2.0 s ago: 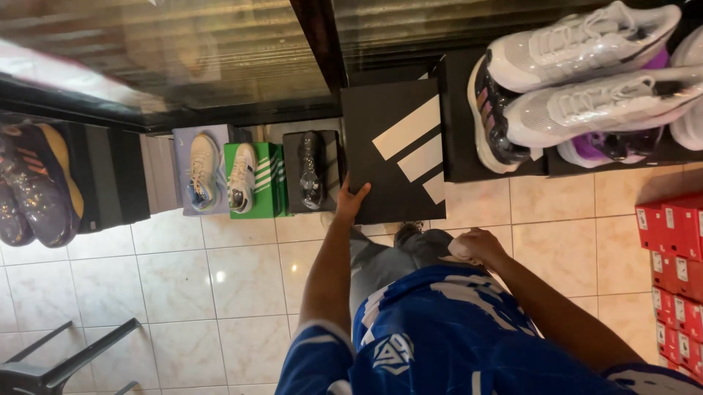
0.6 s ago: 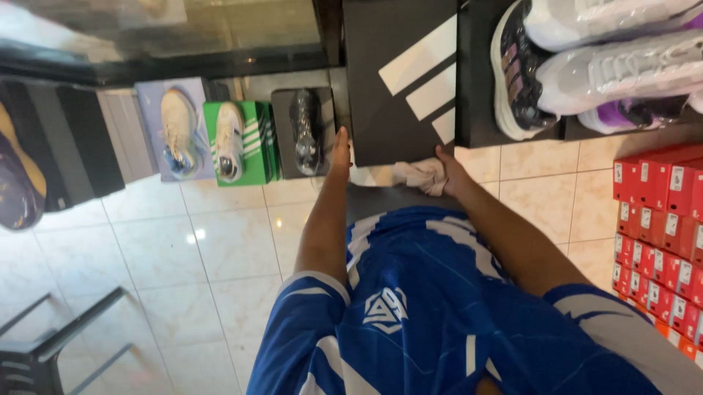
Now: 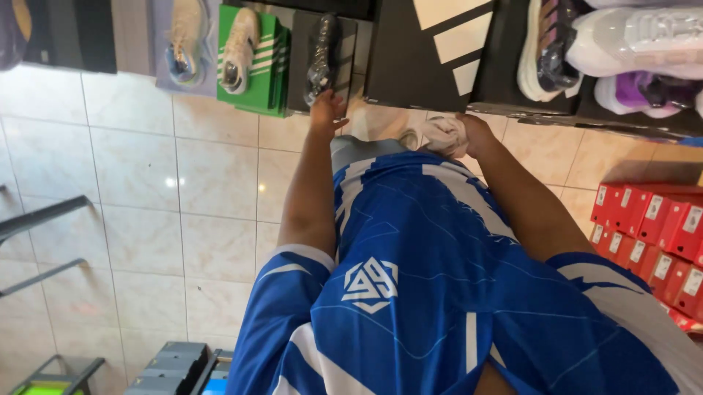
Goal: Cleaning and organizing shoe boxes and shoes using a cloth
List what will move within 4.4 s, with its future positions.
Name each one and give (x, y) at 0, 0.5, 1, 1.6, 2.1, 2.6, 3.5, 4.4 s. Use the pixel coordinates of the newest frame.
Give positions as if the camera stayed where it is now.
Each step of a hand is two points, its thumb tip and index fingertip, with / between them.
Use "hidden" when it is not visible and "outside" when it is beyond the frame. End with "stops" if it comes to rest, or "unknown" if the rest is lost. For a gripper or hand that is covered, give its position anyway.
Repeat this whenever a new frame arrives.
peach cleaning cloth: (443, 135) (444, 131) (443, 131) (427, 129) (397, 128) (332, 113) (319, 79) outside
black shoe box with white stripes: (428, 44) (436, 53) (432, 50) (432, 27) (433, 23) (433, 16) stops
black plastic-wrapped shoe: (322, 57) (322, 57) (322, 57) (322, 57) (322, 57) (322, 57) (291, 30) (84, 156)
left hand: (327, 87)/(328, 87) (377, 96)/(377, 86) (372, 93)/(371, 82) (377, 99)/(370, 82) (369, 106)/(364, 95) (323, 107)/(325, 103) (293, 63)/(283, 58) (50, 175)/outside
right hand: (459, 109)/(454, 117) (464, 108)/(459, 113) (456, 111)/(455, 114) (436, 110)/(435, 115) (412, 101)/(408, 103) (322, 110)/(328, 89) (321, 83)/(321, 77) (5, 116)/outside

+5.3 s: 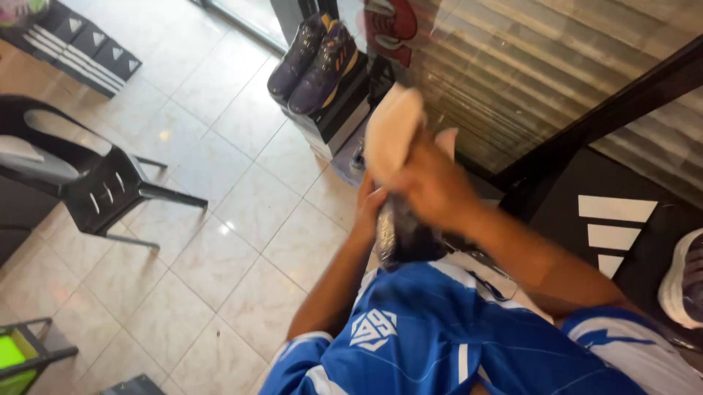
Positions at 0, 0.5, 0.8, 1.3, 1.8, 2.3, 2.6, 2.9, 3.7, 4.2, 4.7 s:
peach cleaning cloth: (393, 132) (392, 149) (393, 166) (433, 238) (457, 202) (404, 220) (496, 171) (428, 195) (467, 238) (472, 248) (493, 250)
black plastic-wrapped shoe: (404, 225) (363, 190) (353, 112) (379, 137) (431, 135) (388, 123) (384, 136) (396, 124) (440, 223) (466, 211) (460, 208)
left hand: (394, 188)/(385, 146) (332, 193)/(356, 155) (370, 163)/(335, 120) (380, 180)/(355, 125) (388, 154)/(392, 128) (419, 154)/(363, 126) (383, 188)/(342, 151) (399, 192)/(373, 139) (428, 220)/(422, 209) (460, 215)/(456, 200) (474, 233)/(478, 233)
right hand: (397, 183)/(396, 175) (409, 185)/(410, 199) (392, 221)/(395, 214) (442, 184)/(433, 185) (443, 206)/(444, 220) (406, 243)/(417, 198) (448, 211)/(461, 193) (435, 199)/(436, 179) (462, 241)/(454, 250) (468, 253)/(467, 260) (488, 262)/(484, 267)

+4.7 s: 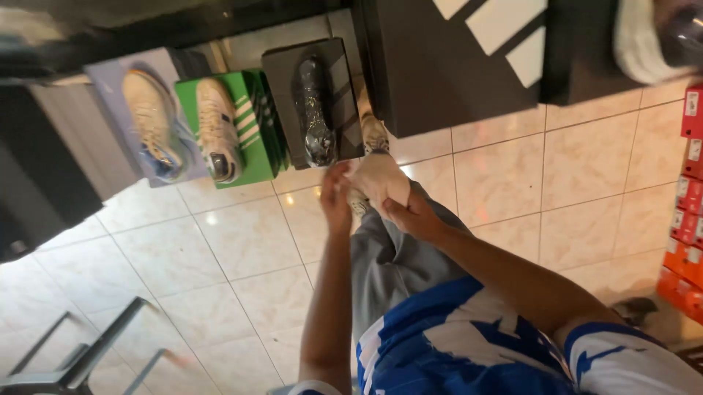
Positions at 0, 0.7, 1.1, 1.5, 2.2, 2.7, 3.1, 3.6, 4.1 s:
peach cleaning cloth: (380, 181) (665, 188) outside outside outside (628, 107) (542, 133) (548, 105) outside
white plastic-wrapped sneaker: hidden outside outside outside outside outside (513, 10) outside outside
left hand: (343, 181)/(347, 173) (541, 186)/(545, 156) (690, 3)/(614, 14) outside outside outside outside outside outside
right hand: (386, 207)/(386, 215) outside/(695, 164) outside outside outside (640, 142)/(615, 114) (550, 88)/(513, 94) (540, 84)/(526, 85) outside

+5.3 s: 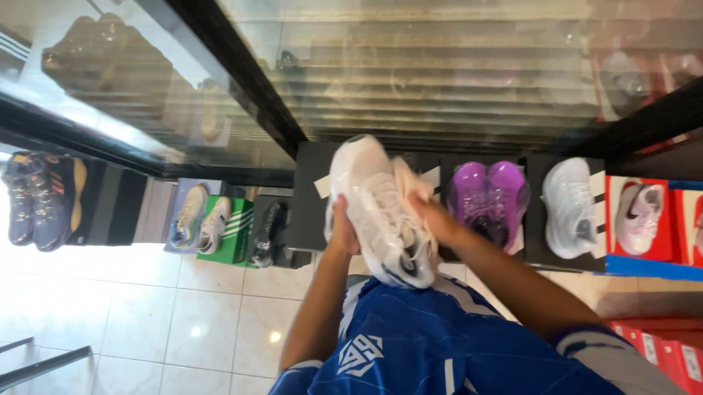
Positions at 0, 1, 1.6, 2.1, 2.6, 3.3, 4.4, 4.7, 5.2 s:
peach cleaning cloth: (414, 195) (271, 284) (260, 233) (309, 263) (310, 240) (309, 237) (281, 329) (276, 296) (282, 275)
white plastic-wrapped sneaker: (336, 181) (336, 181) (336, 181) (336, 181) (336, 181) (329, 184) (323, 208) stops
white plastic-wrapped sneaker: (381, 211) (231, 222) (241, 211) (286, 219) (295, 197) (299, 188) (298, 209) stops
left hand: (331, 188)/(360, 190) (164, 198)/(215, 190) (201, 198)/(238, 193) (236, 202)/(258, 197) (298, 207)/(283, 193) (293, 198)/(289, 189) (246, 343)/(245, 335) (211, 344)/(215, 336) (230, 316)/(233, 310)
right hand: (407, 199)/(402, 203) (262, 231)/(267, 218) (258, 257)/(261, 239) (294, 234)/(299, 230) (311, 223)/(312, 223) (312, 222)/(314, 216) (291, 319)/(298, 314) (274, 294)/(282, 283) (284, 275)/(290, 268)

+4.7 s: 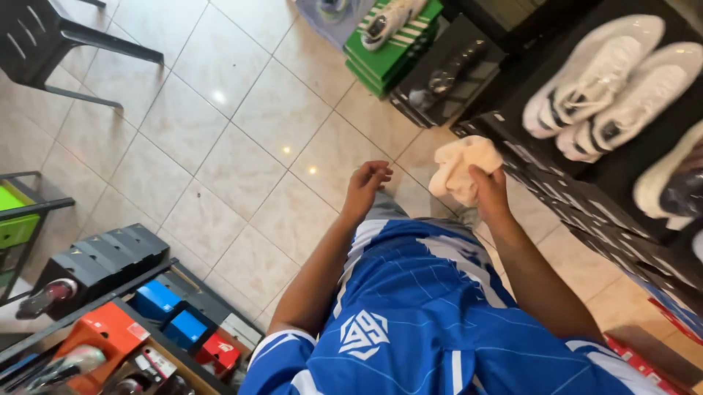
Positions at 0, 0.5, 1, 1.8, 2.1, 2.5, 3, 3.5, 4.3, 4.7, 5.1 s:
peach cleaning cloth: (464, 168) (434, 136) (433, 116) (416, 142) (392, 168) (344, 134) (335, 143) (340, 146) (333, 121) (386, 98) (388, 86)
black plastic-wrapped shoe: (450, 75) (450, 75) (450, 75) (409, 115) (378, 145) (315, 121) (313, 134) (324, 140) (316, 111) (372, 86) (377, 70)
dark shoe box with gray stripes: (448, 75) (448, 75) (420, 99) (412, 112) (377, 148) (314, 131) (311, 133) (340, 138) stops
left hand: (384, 172)/(387, 166) (372, 143)/(376, 139) (409, 87)/(406, 78) (380, 122)/(378, 108) (351, 159)/(349, 144) (304, 152)/(297, 141) (309, 159)/(306, 153) (329, 160)/(313, 143) (316, 135)/(304, 110) (358, 104)/(355, 76) (380, 95)/(366, 61)
right hand: (470, 165)/(477, 158) (438, 138)/(445, 134) (447, 107)/(455, 99) (420, 132)/(434, 114) (390, 164)/(404, 142) (338, 138)/(341, 116) (333, 145)/(333, 130) (340, 155)/(335, 139) (330, 133)/(330, 115) (382, 98)/(387, 85) (383, 86)/(389, 76)

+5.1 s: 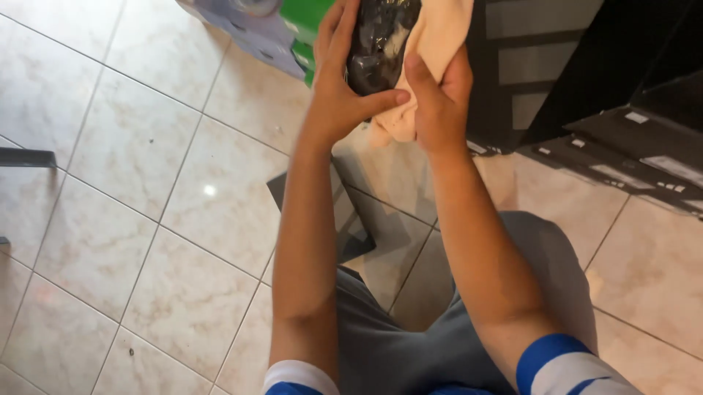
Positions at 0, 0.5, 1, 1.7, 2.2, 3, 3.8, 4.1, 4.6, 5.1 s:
peach cleaning cloth: (431, 55) (420, 53) (307, 189) (320, 186) (295, 176) (359, 186) (378, 162) (386, 188) (374, 170) (358, 169)
black plastic-wrapped shoe: (382, 42) (356, 11) (379, 51) hidden hidden hidden hidden hidden hidden hidden
dark shoe box with gray stripes: (335, 214) (335, 214) (324, 212) (332, 214) (333, 220) (324, 218) (324, 193) (324, 197) (332, 183) (327, 195)
left hand: (407, 90)/(352, 1) (369, 28)/outside (298, 225)/(284, 222) (311, 248)/(296, 237) (308, 252)/(293, 241) (301, 249)/(290, 239) (315, 221)/(286, 204) (312, 227)/(284, 217) (300, 216)/(271, 206) (311, 239)/(292, 235)
right hand: (417, 58)/(426, 27) (421, 56)/(426, 28) (308, 213)/(304, 187) (326, 209)/(317, 196) (298, 191)/(292, 182) (355, 186)/(347, 176) (381, 172)/(376, 161) (386, 195)/(381, 185) (377, 180)/(378, 164) (354, 185)/(361, 164)

